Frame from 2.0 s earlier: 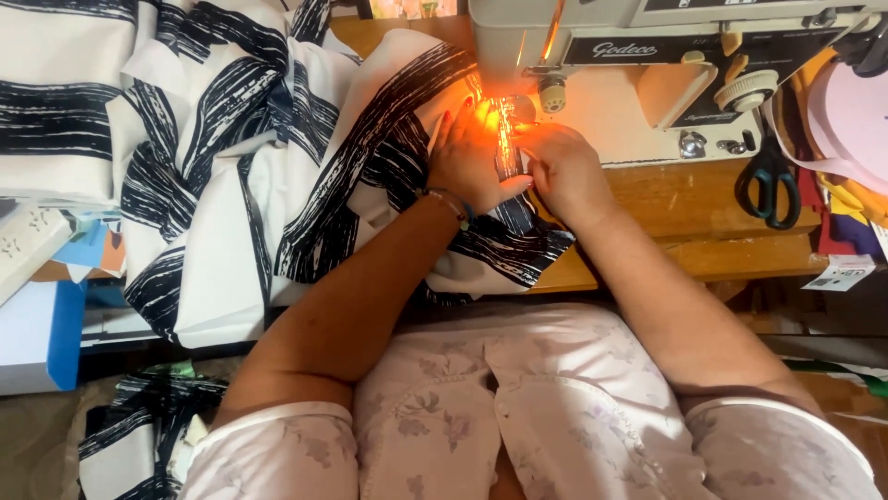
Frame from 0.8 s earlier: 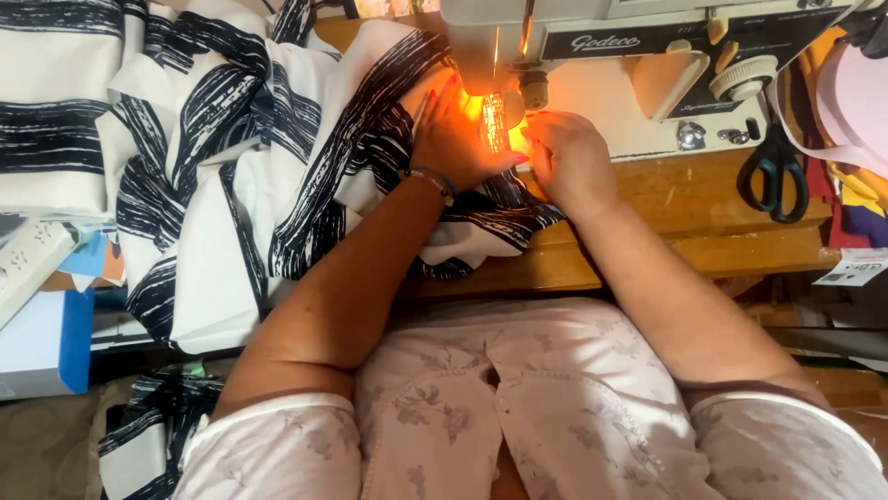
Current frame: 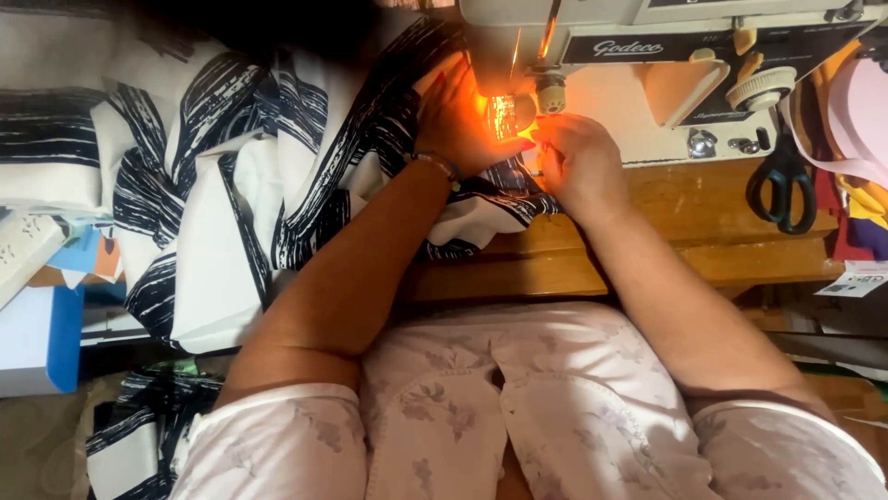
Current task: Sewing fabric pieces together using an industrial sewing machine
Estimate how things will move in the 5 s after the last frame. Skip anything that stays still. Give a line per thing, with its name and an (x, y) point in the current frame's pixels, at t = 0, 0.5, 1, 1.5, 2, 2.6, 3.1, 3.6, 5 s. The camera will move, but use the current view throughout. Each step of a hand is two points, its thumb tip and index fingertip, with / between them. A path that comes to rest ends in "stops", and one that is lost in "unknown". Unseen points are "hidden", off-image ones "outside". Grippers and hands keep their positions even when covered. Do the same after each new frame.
black-and-white striped fabric piece: (391, 144) (392, 139) (387, 131) (396, 157) (409, 184) (444, 177) (424, 192) (426, 236) (422, 223)
black-and-white striped fabric piece: (205, 187) (205, 187) (205, 187) (205, 187) (205, 187) (205, 187) (205, 187) (205, 187) (191, 212)
left hand: (506, 128)/(473, 62) (527, 140)/(482, 49) (519, 145)/(485, 58) (491, 265)/(479, 217) (511, 324)/(506, 330) (465, 274)/(440, 241) (383, 205)/(382, 207) (387, 454)/(414, 430) (189, 272)/(215, 211)
right hand: (550, 144)/(515, 151) (557, 149)/(534, 138) (512, 186)/(508, 174) (522, 199)/(531, 185) (512, 256)/(520, 238) (516, 281)/(512, 268) (531, 248)/(519, 236) (557, 222)/(539, 219) (562, 349)/(564, 327)

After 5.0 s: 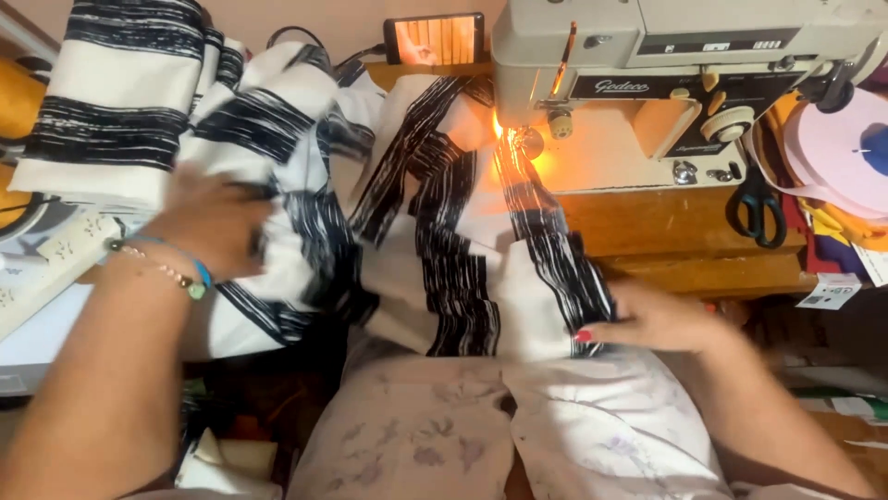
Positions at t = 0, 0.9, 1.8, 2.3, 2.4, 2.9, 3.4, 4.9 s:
black-and-white striped fabric piece: (455, 222) (446, 212) (439, 197) (441, 197) (439, 197) stops
left hand: (255, 253)/(279, 205) (405, 132)/(387, 128) (470, 284)/(465, 215) (528, 209)/(524, 177) (531, 215)/(524, 184) (523, 238)/(524, 230) (536, 232)/(532, 229) (529, 217)/(520, 171)
right hand: (582, 331)/(581, 316) (539, 275)/(533, 267) (556, 279)/(554, 281) (542, 203)/(533, 205) (536, 206)/(528, 207) (527, 214)/(528, 217) (539, 225)/(544, 229) (535, 241)/(542, 239)

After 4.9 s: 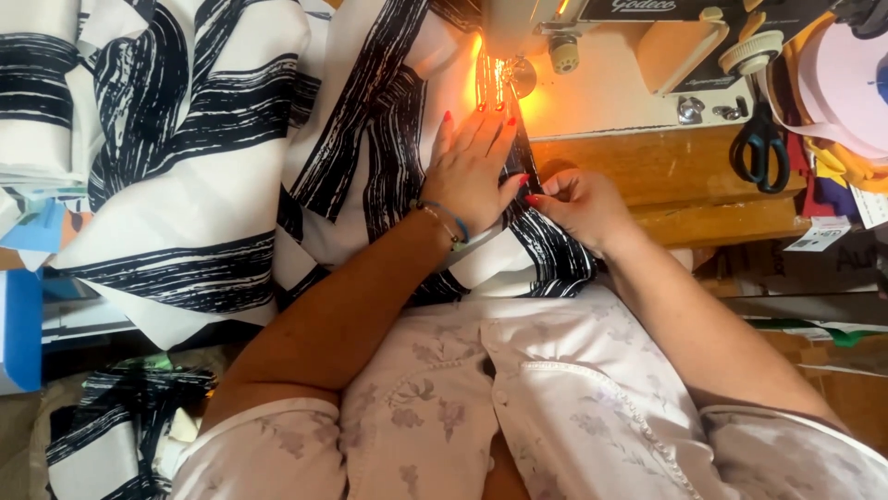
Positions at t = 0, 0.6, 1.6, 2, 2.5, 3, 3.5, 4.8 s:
right hand: (528, 202)/(535, 199) (539, 201)/(539, 199) (535, 198)/(541, 199) (536, 203)/(540, 203) (532, 210)/(533, 188) (539, 208)/(535, 180) (542, 208)/(536, 181) (537, 224)/(532, 196)

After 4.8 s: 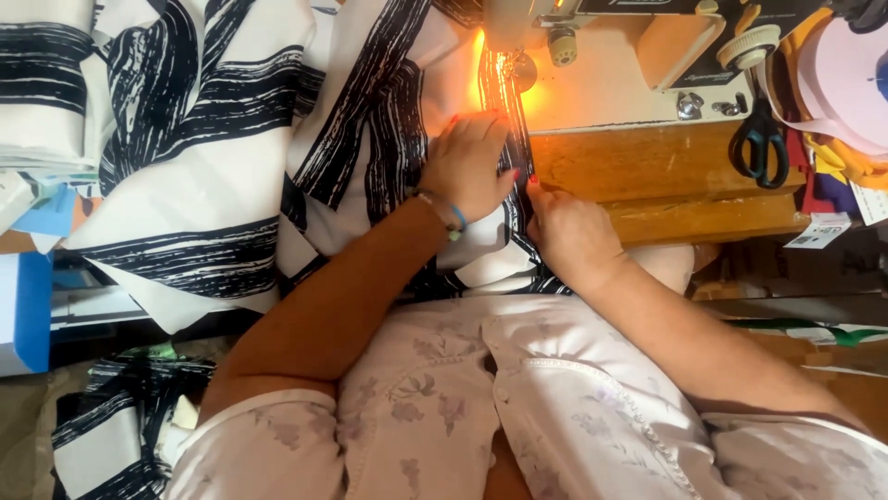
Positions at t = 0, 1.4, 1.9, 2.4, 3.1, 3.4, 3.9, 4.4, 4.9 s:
left hand: (517, 174)/(510, 123) (539, 181)/(528, 126) (535, 181)/(526, 125) (532, 182)/(524, 129) (527, 188)/(521, 135) stops
right hand: (535, 214)/(531, 188) (538, 228)/(536, 212) (538, 231)/(536, 217) (554, 204)/(557, 181) (518, 126)/(499, 110) (523, 127)/(497, 107) (559, 130)/(552, 111) (578, 140)/(578, 125) (577, 141)/(577, 125)

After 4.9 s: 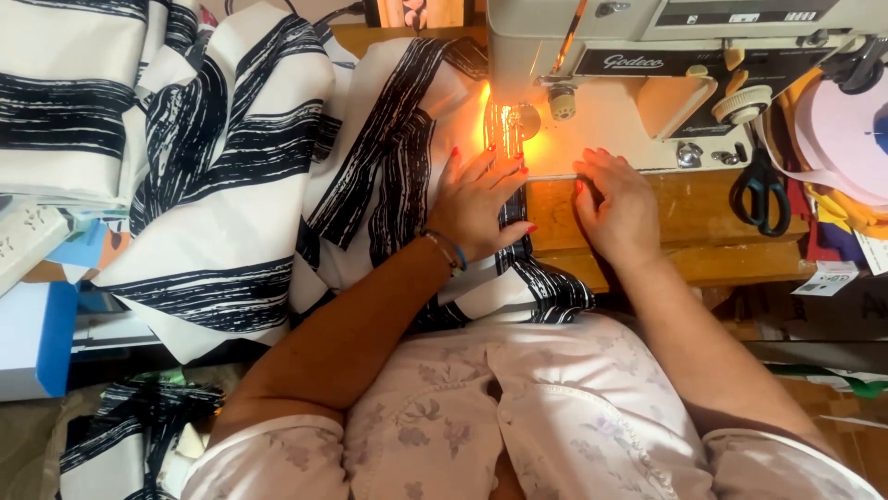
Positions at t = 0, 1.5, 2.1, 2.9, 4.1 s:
left hand: (529, 229)/(525, 173) (530, 227)/(525, 172) (529, 227)/(526, 172) (532, 223)/(526, 169) (536, 201)/(530, 152)

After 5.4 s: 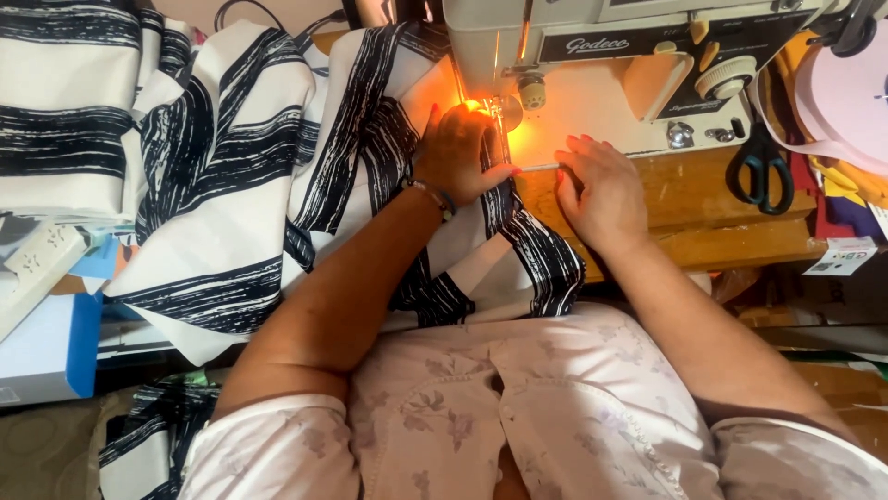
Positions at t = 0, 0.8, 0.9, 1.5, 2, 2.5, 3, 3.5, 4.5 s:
black-and-white striped fabric piece: (409, 164) (409, 157) (407, 158) (403, 148) (404, 145) (403, 142) (432, 183) (394, 174) (391, 206)
left hand: (515, 171)/(489, 128) (515, 159)/(474, 117) (515, 155)/(471, 119) (514, 144)/(466, 88) (515, 134)/(471, 73) (515, 128)/(475, 63) (411, 97)/(370, 50) (169, 44)/(171, 6) (526, 250)/(515, 195)
right hand: (559, 173)/(559, 158) (562, 173)/(556, 158) (562, 173)/(556, 157) (559, 171)/(554, 153) (560, 171)/(554, 153) (562, 174)/(556, 156) (544, 184)/(528, 173) (537, 200)/(537, 180) (533, 223)/(544, 192)

